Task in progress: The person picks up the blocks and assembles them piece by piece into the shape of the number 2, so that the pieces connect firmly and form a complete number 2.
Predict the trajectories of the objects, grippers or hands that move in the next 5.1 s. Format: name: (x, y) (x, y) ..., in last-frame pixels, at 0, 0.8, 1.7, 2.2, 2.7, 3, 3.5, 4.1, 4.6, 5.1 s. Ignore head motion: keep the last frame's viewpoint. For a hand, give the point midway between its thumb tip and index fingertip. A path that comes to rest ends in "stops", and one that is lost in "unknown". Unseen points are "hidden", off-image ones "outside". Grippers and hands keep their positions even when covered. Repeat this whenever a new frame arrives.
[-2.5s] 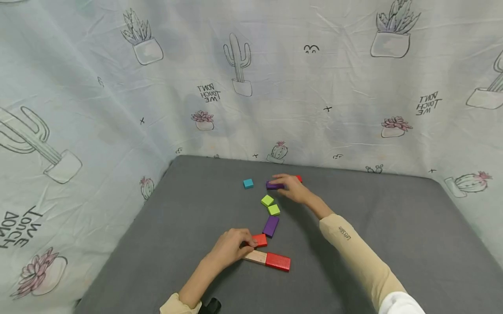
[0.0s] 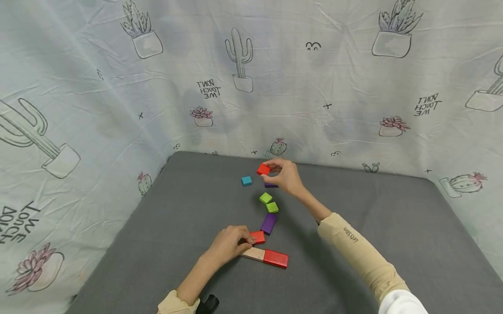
small red square block: (264, 169) (258, 186) (255, 192) (254, 195) stops
long purple block: (272, 185) (272, 185) (272, 185) (272, 185) (272, 185) (273, 182) (280, 174) (276, 161) (269, 163) (262, 162)
right hand: (261, 172) (254, 188) (252, 196) (251, 197) (263, 181) (271, 183) (280, 176) (275, 165) (267, 166) (260, 164)

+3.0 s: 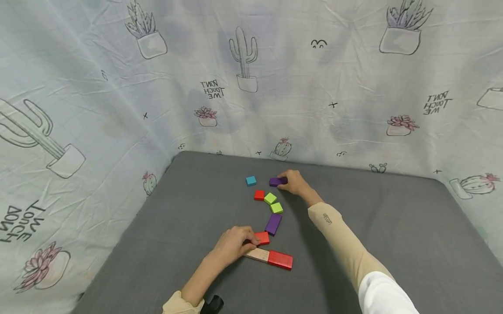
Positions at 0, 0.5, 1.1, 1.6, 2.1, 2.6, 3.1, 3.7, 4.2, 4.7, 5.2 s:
long purple block: (278, 181) (285, 173) (281, 160) (274, 162) (267, 161) (260, 169) (249, 183) (246, 192) (245, 196) stops
right hand: (276, 182) (285, 175) (280, 164) (272, 165) (265, 163) (256, 171) (245, 185) (242, 195) (241, 198) (242, 200) (250, 178)

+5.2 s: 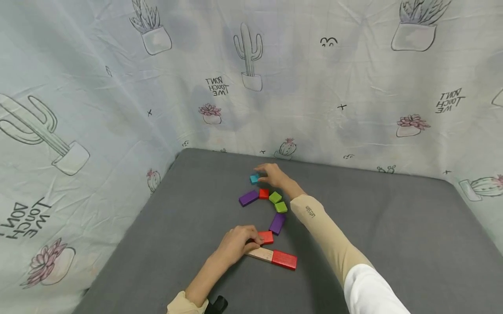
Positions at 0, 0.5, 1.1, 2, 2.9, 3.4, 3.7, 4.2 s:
small blue block: (255, 179) (259, 177) (274, 162) (264, 160) (234, 186) (233, 201) (235, 208) hidden
right hand: (253, 176) (257, 178) (272, 164) (261, 162) (231, 190) (230, 203) (232, 208) unknown

